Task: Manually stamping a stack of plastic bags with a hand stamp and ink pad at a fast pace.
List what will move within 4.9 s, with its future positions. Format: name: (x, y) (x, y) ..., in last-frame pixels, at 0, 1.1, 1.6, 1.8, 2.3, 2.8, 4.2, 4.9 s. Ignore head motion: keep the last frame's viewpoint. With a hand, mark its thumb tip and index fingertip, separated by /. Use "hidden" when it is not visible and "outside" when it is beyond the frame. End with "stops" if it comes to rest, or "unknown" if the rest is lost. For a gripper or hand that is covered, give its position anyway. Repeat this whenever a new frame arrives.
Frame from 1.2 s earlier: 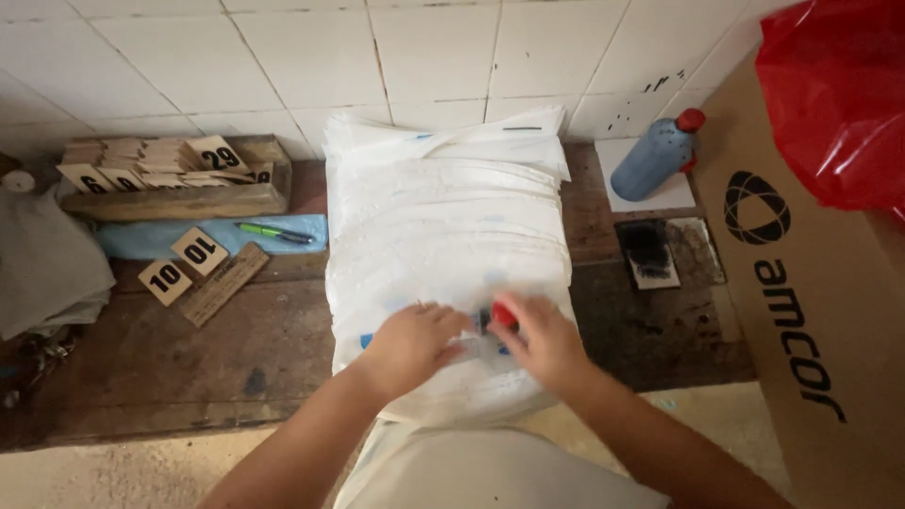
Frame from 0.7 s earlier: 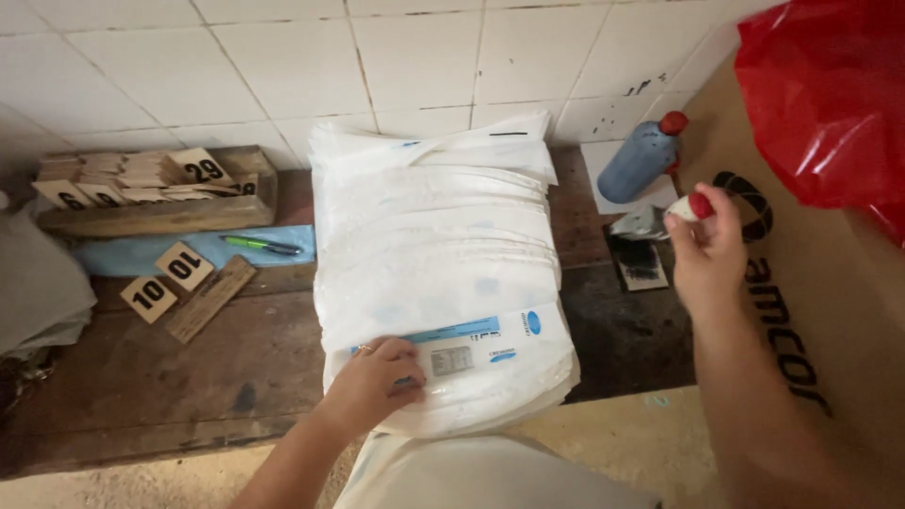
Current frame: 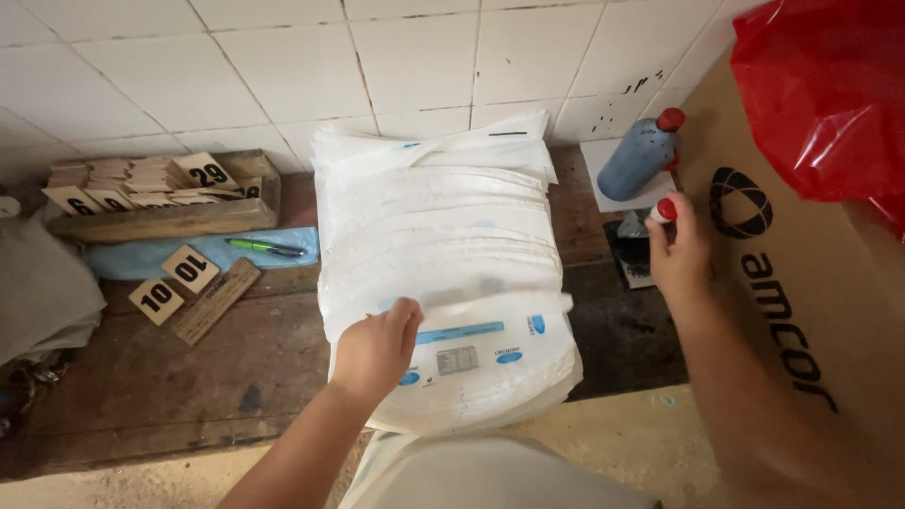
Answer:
red-topped hand stamp: (646, 222) (619, 238) (649, 222) (652, 214) (594, 271) (529, 296) (668, 200) (529, 286)
white plastic bag with blue print: (450, 304) (443, 268) (443, 268) (443, 268) hidden hidden hidden hidden
white plastic bag with blue print: (458, 365) (457, 351) (457, 327) (455, 298) (446, 271) (446, 271) hidden hidden
white plastic bag with blue print: hidden hidden (460, 364) (460, 364) (460, 364) (460, 364) (453, 270) (442, 273)
left hand: (413, 328)/(408, 326) (436, 377)/(429, 378) (420, 348)/(419, 355) (412, 326)/(408, 330) (446, 359)/(444, 286) (441, 402)/(450, 383) (404, 302)/(415, 261) (440, 407)/(450, 381)
right hand: (641, 220)/(665, 194) (636, 237)/(656, 204) (654, 221)/(672, 196) (646, 217)/(667, 190) (609, 272)/(636, 236) (533, 305)/(542, 269) (667, 200)/(695, 171) (536, 290)/(546, 255)

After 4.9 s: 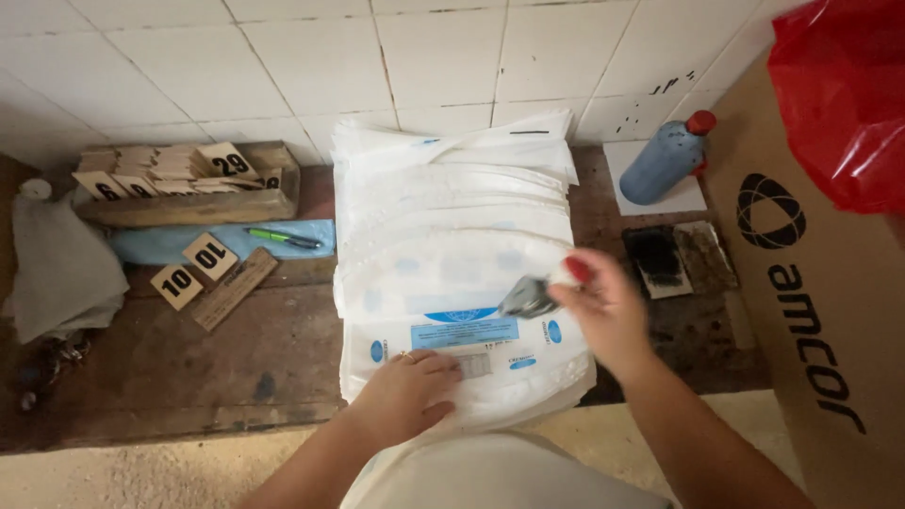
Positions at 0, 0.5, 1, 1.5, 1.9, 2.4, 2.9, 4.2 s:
red-topped hand stamp: (544, 288) (685, 225) (667, 232) (559, 309) (525, 296) (677, 246) (668, 239) (579, 290)
white plastic bag with blue print: (467, 362) (464, 348) (462, 272) (457, 265) (457, 265) (457, 265) hidden hidden
white plastic bag with blue print: hidden hidden (468, 359) (468, 359) (468, 359) (472, 321) (466, 293) (457, 267)
left hand: (449, 407)/(459, 381) (449, 365)/(431, 375) (415, 287)/(414, 283) (459, 348)/(460, 285) (446, 395)/(451, 365) (439, 350)/(435, 352) (435, 330)/(430, 312) (400, 396)/(407, 377)
right hand: (551, 294)/(563, 258) (694, 229)/(712, 198) (670, 231)/(693, 207) (583, 305)/(605, 270) (528, 304)/(540, 266) (689, 248)/(724, 216) (671, 236)/(691, 208) (601, 286)/(612, 255)

